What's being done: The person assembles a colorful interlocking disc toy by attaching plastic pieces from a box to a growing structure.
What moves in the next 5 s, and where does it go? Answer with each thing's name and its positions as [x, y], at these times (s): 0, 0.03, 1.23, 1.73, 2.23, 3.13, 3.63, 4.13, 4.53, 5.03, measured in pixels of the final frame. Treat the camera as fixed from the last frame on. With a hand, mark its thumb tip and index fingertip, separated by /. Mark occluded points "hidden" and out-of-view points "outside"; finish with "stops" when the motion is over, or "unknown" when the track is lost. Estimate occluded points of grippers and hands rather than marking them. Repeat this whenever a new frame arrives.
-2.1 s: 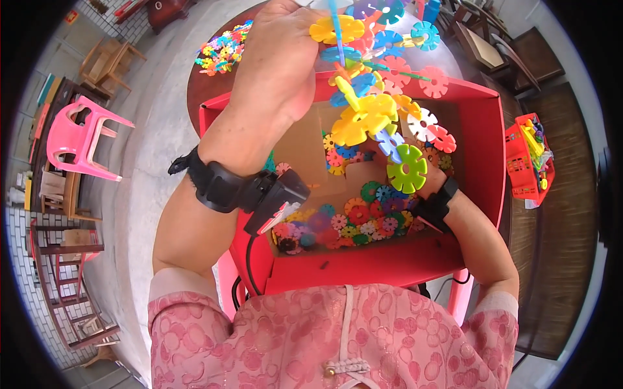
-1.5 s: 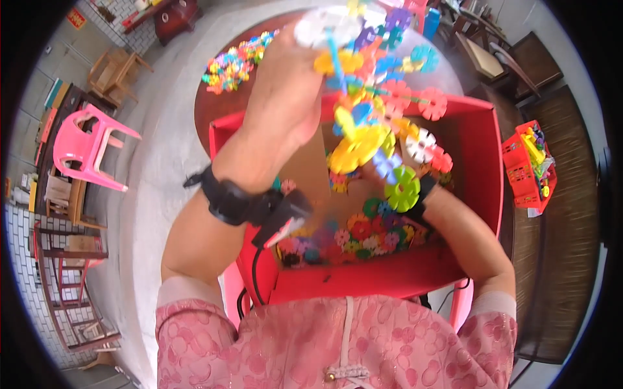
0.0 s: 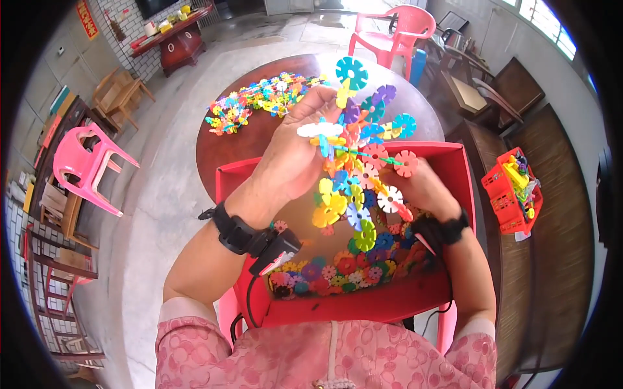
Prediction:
multicolored interlocking disc structure: [355, 156] [359, 157] [365, 195] [356, 206] [367, 211] [373, 201] [343, 161] [337, 120] [342, 119] [337, 119]
yellow plastic disc: hidden hidden [435, 158] [424, 168] [417, 180] [427, 145] [370, 65] [349, 53] [332, 45] [311, 36]
yellow plastic disc: hidden hidden [445, 195] [436, 203] [433, 210] [422, 190] hidden hidden hidden hidden
left hand: [338, 101]/[346, 91] [338, 101]/[345, 93] [372, 139]/[380, 138] [371, 135]/[379, 152] [380, 183]/[380, 178] [387, 151]/[384, 148] [332, 107]/[339, 90] [283, 60]/[291, 61] [294, 68]/[302, 67] [310, 75]/[315, 71]
right hand: [388, 174]/[384, 173] [397, 170]/[394, 171] [439, 158]/[442, 151] [428, 167]/[431, 160] [424, 185]/[430, 180] [436, 153]/[431, 153] [412, 180]/[405, 163] [373, 207]/[364, 202] [337, 210]/[332, 205] [334, 216]/[334, 210]

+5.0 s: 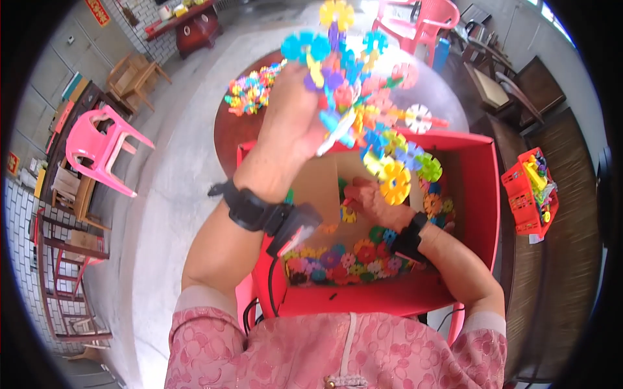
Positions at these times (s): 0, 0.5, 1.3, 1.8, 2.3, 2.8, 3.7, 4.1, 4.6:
multicolored interlocking disc structure: [362, 102] [367, 139] [398, 186] [385, 194] [375, 202] [374, 209] [373, 132] [390, 143] [403, 139]
yellow plastic disc: [336, 15] [377, 48] [428, 118] [423, 115] [406, 121] [395, 136] [304, 72] [337, 85] [344, 77]
red plastic disc: hidden [437, 141] [461, 146] [456, 151] [446, 156] [445, 161] hidden hidden hidden
left hand: [335, 55]/[339, 51] [358, 72]/[362, 75] [403, 126]/[408, 132] [400, 127]/[406, 133] [380, 148]/[394, 147] [396, 155]/[394, 166] [343, 64]/[367, 62] [370, 83]/[384, 80] [387, 96]/[387, 94]
right hand: [351, 203]/[352, 197] [442, 142]/[438, 149] [465, 144]/[465, 139] [459, 149]/[461, 144] [448, 157]/[453, 149] [447, 162]/[451, 153] [394, 196]/[397, 139] [403, 174]/[415, 139] [413, 173]/[419, 136]

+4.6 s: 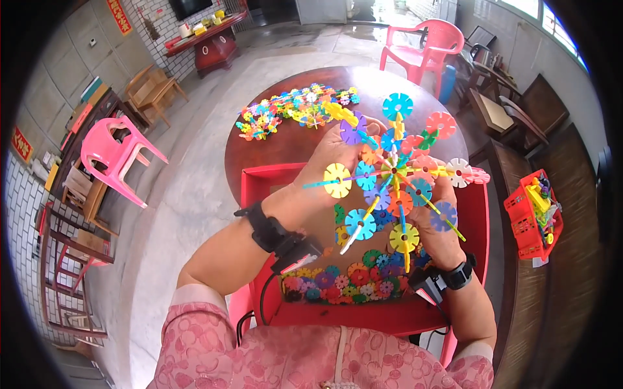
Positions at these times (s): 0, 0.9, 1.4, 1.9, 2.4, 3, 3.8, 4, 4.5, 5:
multicolored interlocking disc structure: [393, 170] [410, 172] [374, 172] [356, 206] [356, 197] [388, 182] [387, 187] [386, 190] [392, 186] [391, 218]
yellow plastic disc: [341, 113] [372, 106] [360, 88] [405, 124] [429, 144] [458, 155] [458, 156] [458, 166] [461, 153] [445, 160]
left hand: [379, 130]/[380, 128] [376, 130]/[384, 123] [360, 109]/[367, 107] [378, 147]/[387, 140] [366, 158]/[391, 153] [369, 120]/[403, 138] [374, 119]/[405, 138] [377, 126]/[404, 144] [375, 139]/[403, 137] [400, 158]/[424, 181]
right hand: [403, 202]/[410, 166] [422, 200]/[425, 168] [417, 219]/[411, 198] [447, 141]/[439, 125] [424, 147]/[427, 142] [455, 156]/[459, 148] [456, 159]/[456, 142] [468, 165]/[457, 139] [455, 161]/[446, 148] [438, 174]/[443, 179]

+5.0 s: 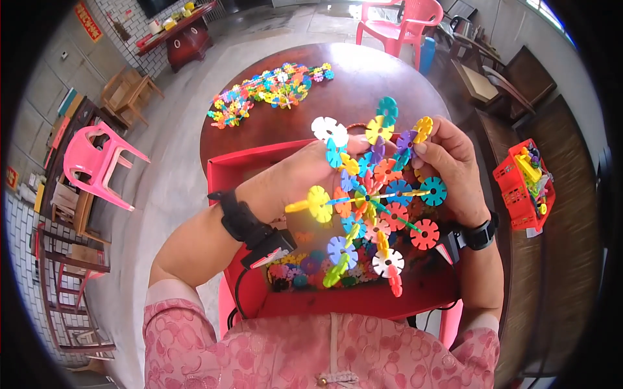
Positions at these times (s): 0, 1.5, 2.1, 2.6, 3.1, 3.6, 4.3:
multicolored interlocking disc structure: [368, 196] [356, 236] [346, 200] [334, 195] [338, 202] [332, 197] [333, 199]
yellow plastic disc: [422, 129] [411, 213] [388, 118] [376, 99] [397, 115] [386, 107] [393, 116]
yellow plastic disc: hidden [436, 150] [435, 140] [432, 143] [410, 154] [431, 151] [425, 163]
left hand: [370, 131]/[402, 154] [384, 203]/[388, 202] [364, 137]/[375, 139] [333, 120]/[371, 134] [357, 129]/[381, 140] [337, 122]/[371, 136] [342, 131]/[360, 141]
right hand: [417, 145]/[423, 150] [436, 132]/[432, 131] [441, 137]/[438, 127] [436, 142]/[435, 134] [420, 160]/[422, 156] [431, 152]/[431, 144] [425, 161]/[427, 155]

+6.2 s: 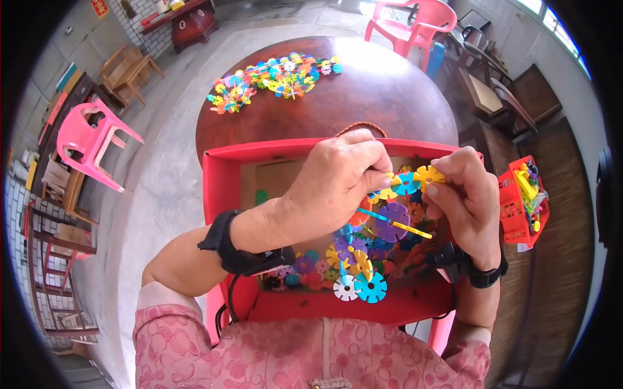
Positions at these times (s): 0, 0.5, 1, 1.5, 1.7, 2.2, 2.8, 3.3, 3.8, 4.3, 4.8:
multicolored interlocking disc structure: [370, 229] [354, 189] [351, 161] [347, 159] [336, 159] [329, 169] [345, 177] [330, 192] [332, 198] [352, 197] [356, 223]
yellow plastic disc: [412, 230] [401, 146] [350, 101] [300, 66] [300, 51] [315, 59] [353, 73] [362, 95] [378, 101] [392, 117] [408, 168]
yellow plastic disc: [428, 178] [417, 114] [391, 82] [365, 55] [372, 54] [388, 74] [407, 100] [413, 131] [418, 145] [422, 156] [415, 193]
blue plastic disc: hidden hidden hidden hidden hidden hidden hidden [453, 135] [402, 155] [438, 132] [424, 166]
left hand: [385, 175]/[378, 174] [370, 123]/[368, 123] [315, 48]/[321, 45] [343, 85]/[359, 87] [333, 87]/[354, 81] [340, 99]/[369, 100] [363, 116]/[374, 119] [363, 144]/[379, 141] [371, 149]/[384, 148] [371, 157]/[372, 163] [390, 193]/[404, 182]
right hand: [435, 182]/[439, 171] [430, 149]/[429, 148] [369, 234]/[357, 224] [360, 251]/[343, 245] [356, 248]/[348, 233] [362, 244]/[342, 231] [387, 230]/[379, 214] [462, 138]/[469, 129] [411, 157]/[410, 146] [442, 137]/[445, 131] [418, 174]/[427, 164]

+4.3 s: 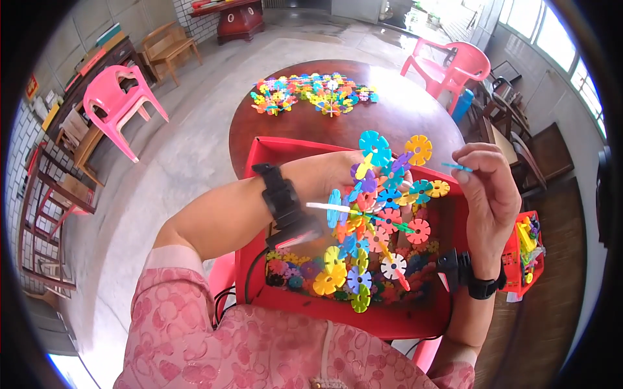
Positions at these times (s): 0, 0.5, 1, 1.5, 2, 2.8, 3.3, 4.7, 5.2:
multicolored interlocking disc structure: [370, 214] [370, 237] [377, 237] [370, 159] [385, 169] [401, 149] [401, 144] [395, 153] [404, 163]
yellow plastic disc: [419, 150] [424, 197] [424, 200] hidden hidden hidden hidden [409, 75] [396, 102]
yellow plastic disc: [438, 189] [426, 219] [428, 209] hidden hidden hidden hidden [433, 97] [447, 113]
blue plastic disc: [458, 167] [441, 194] [444, 200] [429, 224] hidden hidden hidden hidden [481, 208]
pink plastic disc: hidden hidden hidden hidden [360, 225] [360, 225] [362, 225] hidden [469, 189]
left hand: [394, 181]/[393, 187] [406, 214]/[418, 209] [408, 234]/[421, 213] [357, 112]/[368, 106] [397, 98]/[401, 94] [404, 91]/[409, 80] [402, 87]/[415, 91] [412, 110]/[417, 109] [414, 126]/[409, 136]
right hand: [460, 172]/[463, 167] [434, 200]/[444, 193] [446, 197]/[448, 195] [430, 214]/[428, 211] [399, 240]/[399, 236] [374, 224]/[364, 216] [366, 228]/[365, 220] [385, 200]/[380, 192] [472, 189]/[471, 181]

